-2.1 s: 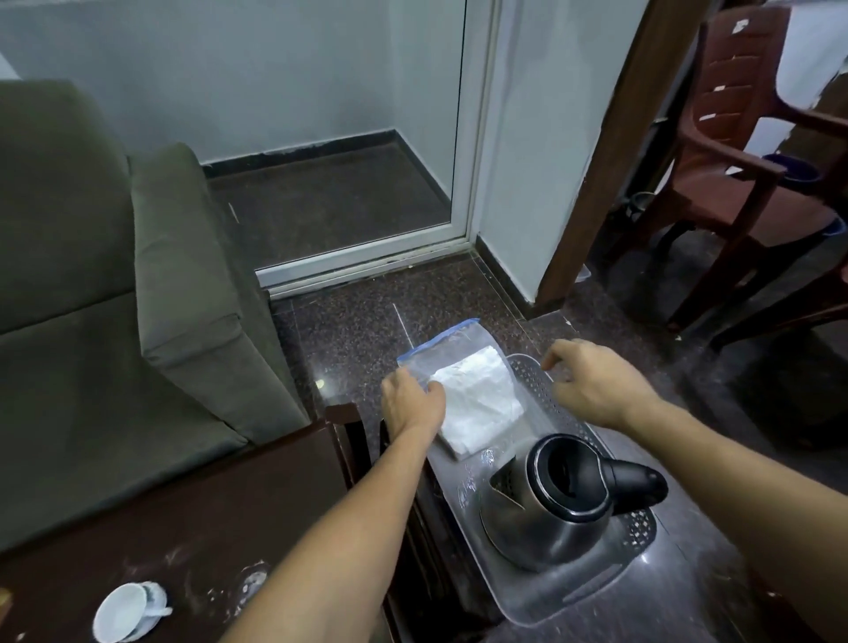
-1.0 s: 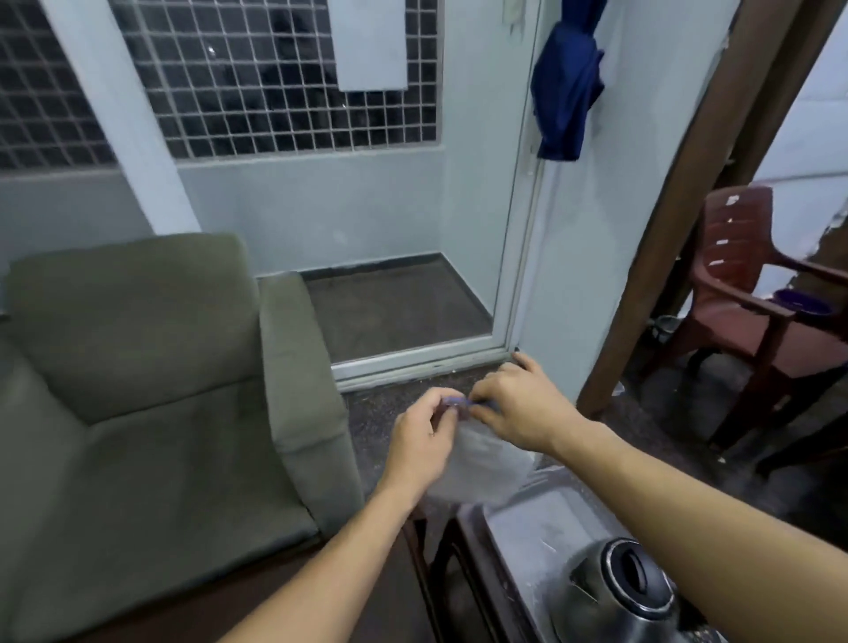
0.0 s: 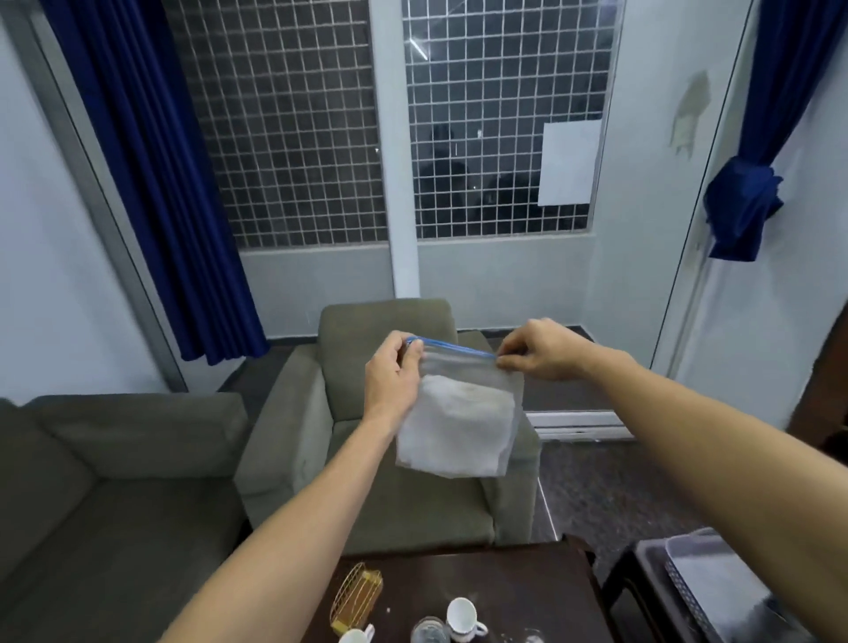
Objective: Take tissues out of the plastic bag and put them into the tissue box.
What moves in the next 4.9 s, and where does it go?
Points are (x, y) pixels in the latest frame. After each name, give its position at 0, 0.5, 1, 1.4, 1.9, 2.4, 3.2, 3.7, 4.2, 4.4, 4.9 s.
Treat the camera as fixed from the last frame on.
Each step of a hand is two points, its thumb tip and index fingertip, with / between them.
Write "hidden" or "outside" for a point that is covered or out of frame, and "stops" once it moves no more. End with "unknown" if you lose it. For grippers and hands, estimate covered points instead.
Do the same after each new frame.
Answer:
clear zip bag with blue seal: (458, 408) (474, 419) (489, 427) (464, 428) (478, 436) (470, 444) (448, 461) (457, 474) (456, 467) (454, 469) (449, 451)
white tissues: (456, 426) (472, 434) (487, 435) (459, 453) (480, 468) (469, 468) (443, 474) (452, 483) (450, 473) (451, 474) (444, 450)
left hand: (415, 342)/(419, 353) (428, 357)/(434, 358) (463, 404)/(463, 409) (463, 384)/(462, 388) (452, 392)/(456, 403) (440, 379)/(462, 392) (426, 406)/(429, 426) (446, 408)/(445, 425) (462, 411)/(466, 430) (454, 415)/(456, 433) (396, 412)/(390, 414)
right hand: (503, 362)/(503, 369) (505, 350)/(503, 351) (488, 360)/(477, 358) (453, 372)/(463, 383) (473, 392)/(468, 397) (458, 381)/(455, 399) (472, 394)/(470, 395) (452, 441)/(461, 431) (450, 434)/(465, 442) (452, 434)/(462, 443) (474, 432)/(456, 433)

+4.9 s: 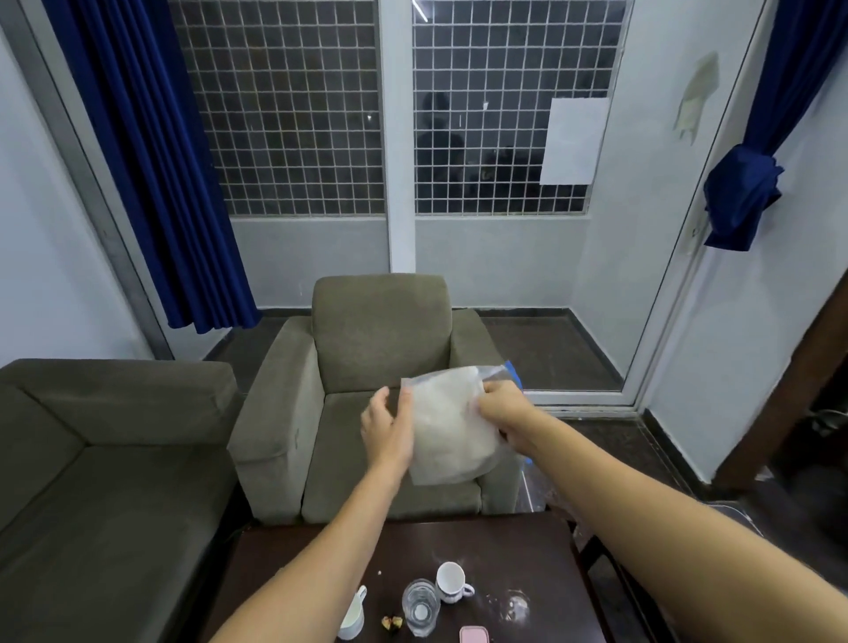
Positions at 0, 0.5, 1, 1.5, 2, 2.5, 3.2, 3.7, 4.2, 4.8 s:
clear zip bag with blue seal: (458, 427) (507, 458) (531, 490) (526, 554) (525, 574) stops
white tissues: (449, 426) (506, 455) (611, 407) (587, 532) (564, 513) (466, 414) (315, 420) (317, 407) (312, 429) (325, 431)
left hand: (404, 388)/(397, 389) (453, 437)/(451, 457) (481, 486)/(487, 500) (505, 557)/(511, 569) (516, 477)/(535, 506) (434, 412)/(434, 414) (283, 407)/(290, 401) (281, 424)/(293, 406) (288, 437)/(290, 429) (308, 455)/(302, 464)
right hand: (480, 409)/(461, 410) (533, 447)/(529, 438) (623, 414)/(627, 408) (591, 536)/(594, 536) (569, 516)/(567, 511) (474, 424)/(469, 417) (369, 412)/(353, 403) (378, 416)/(354, 397) (373, 445)/(354, 419) (358, 431)/(357, 431)

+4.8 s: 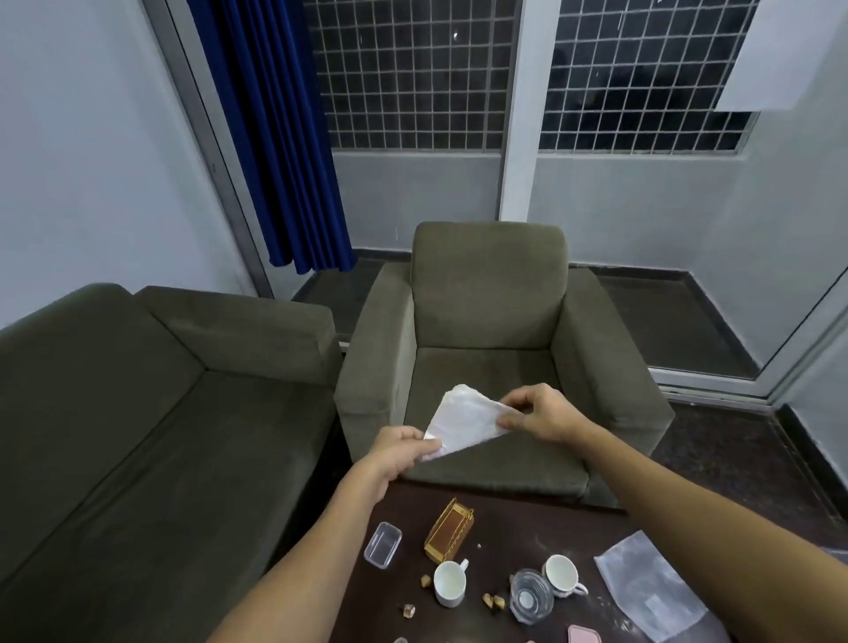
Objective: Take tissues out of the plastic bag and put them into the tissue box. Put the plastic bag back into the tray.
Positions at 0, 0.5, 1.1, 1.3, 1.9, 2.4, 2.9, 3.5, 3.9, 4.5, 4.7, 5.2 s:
clear zip bag with blue seal: (649, 585) (649, 585) (649, 585) (649, 585) (649, 585) (649, 585) (649, 585) (649, 585) (649, 585) (649, 585) (649, 585) (674, 583)
white tissues: (465, 420) (449, 472) (451, 521) (453, 529) (454, 539) (453, 535) (466, 508) (448, 523) stops
left hand: (440, 441)/(432, 449) (429, 492)/(424, 486) (429, 529)/(425, 531) (433, 537)/(428, 537) (440, 545)/(427, 544) (436, 539)/(420, 542) (470, 508)/(469, 497) (554, 518)/(552, 505) (610, 531)/(607, 517) (665, 548)/(664, 542) (684, 552)/(681, 548) (659, 553)/(656, 548)
right hand: (499, 422)/(497, 422) (479, 454)/(473, 459) (467, 493)/(458, 493) (466, 496)/(457, 496) (465, 504)/(458, 502) (471, 502)/(462, 496) (487, 508)/(484, 504) (586, 516)/(579, 515) (632, 528)/(619, 521) (682, 561)/(669, 562) (698, 566)/(688, 574) (712, 603)/(714, 609)

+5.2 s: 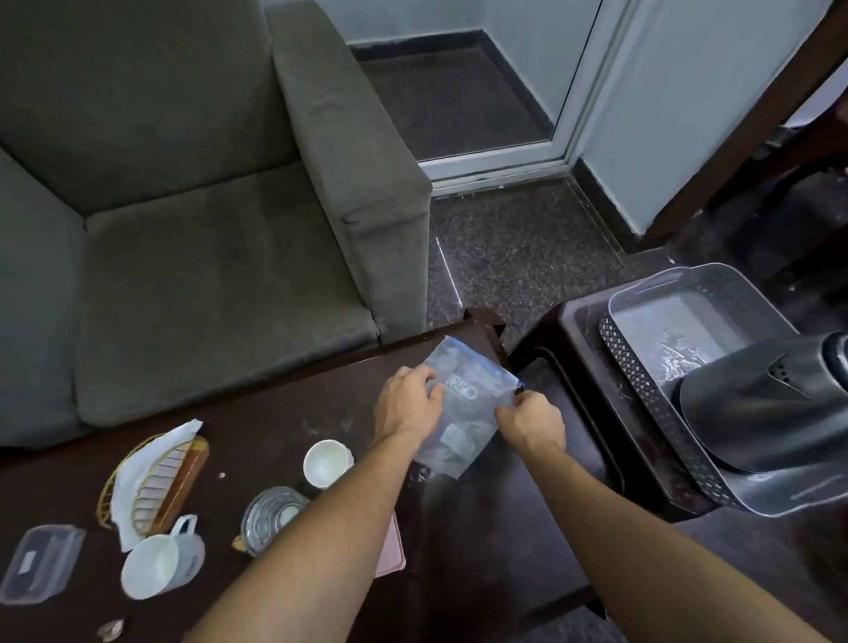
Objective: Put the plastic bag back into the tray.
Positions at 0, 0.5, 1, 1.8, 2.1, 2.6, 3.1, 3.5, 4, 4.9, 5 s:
clear zip bag with blue seal: (464, 404) (460, 413) (431, 358) outside hidden hidden outside (750, 102) (726, 261) (654, 305) (652, 307)
left hand: (437, 382)/(436, 375) (426, 382)/(407, 367) (380, 340)/(374, 356) unknown
right hand: (502, 411)/(508, 413) (482, 419)/(493, 419) (474, 363)/(472, 348) outside unknown

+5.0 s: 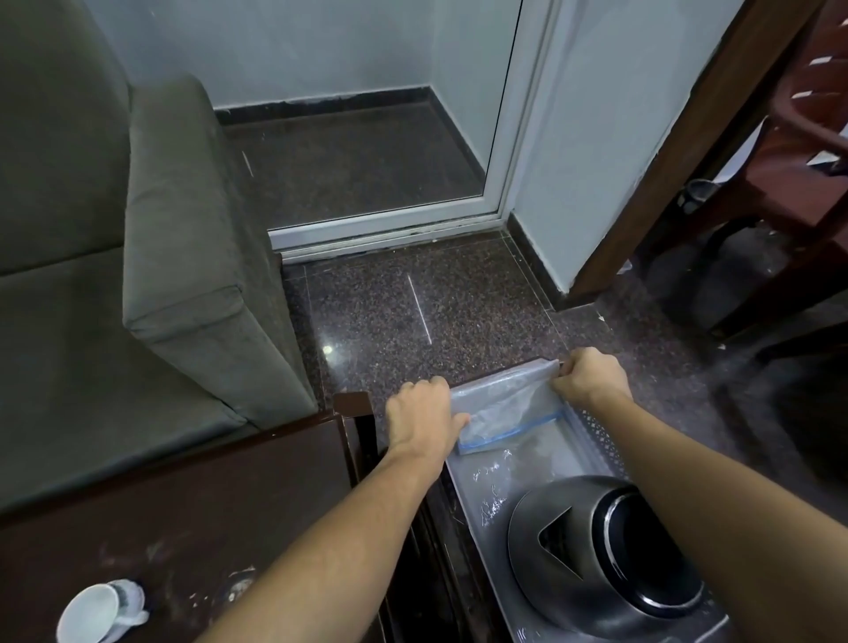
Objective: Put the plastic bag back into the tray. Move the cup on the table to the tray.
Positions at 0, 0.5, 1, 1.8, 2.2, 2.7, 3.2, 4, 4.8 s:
white cup with handle: (99, 614) (99, 614) (99, 614) (99, 614) (99, 614) (99, 614) (99, 614) (112, 616) (356, 440)
left hand: (467, 409)/(435, 392) (478, 419)/(443, 408) (462, 410)/(470, 398) (493, 418)/(460, 346) (324, 417)/(309, 394) outside/(18, 535) (40, 631)/(73, 579) (59, 618)/(90, 604) (305, 476)/(341, 441)
right hand: (561, 379)/(564, 380) (545, 418)/(556, 417) (533, 424)/(543, 424) (547, 435)/(554, 427) (482, 372)/(493, 388) (90, 540)/(77, 538) (110, 641)/(128, 616) outside/(127, 587) (323, 458)/(386, 426)

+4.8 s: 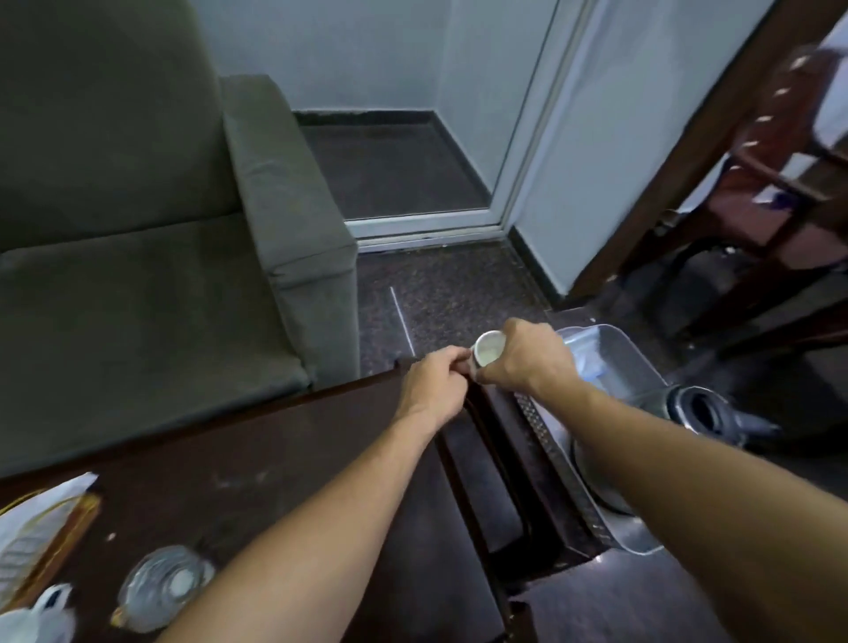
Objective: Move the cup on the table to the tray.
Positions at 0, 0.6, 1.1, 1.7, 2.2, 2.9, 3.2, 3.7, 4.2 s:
white cup with handle: (489, 351) (618, 377) (595, 366) stops
white mug with handle: (36, 626) (36, 626) (36, 626) (36, 626) (36, 626) (38, 626) (33, 627) (46, 603) (234, 397)
left hand: (452, 377)/(474, 355) (576, 370)/(590, 363) (583, 380)/(592, 377) (528, 356)/(538, 345) (212, 429)/(219, 413) outside outside outside (177, 425)/(202, 388)
right hand: (466, 363)/(506, 346) (631, 398)/(647, 381) (604, 379)/(615, 362) (574, 342)/(597, 331) (271, 407)/(265, 407) outside outside outside/(2, 597) (190, 433)/(228, 387)

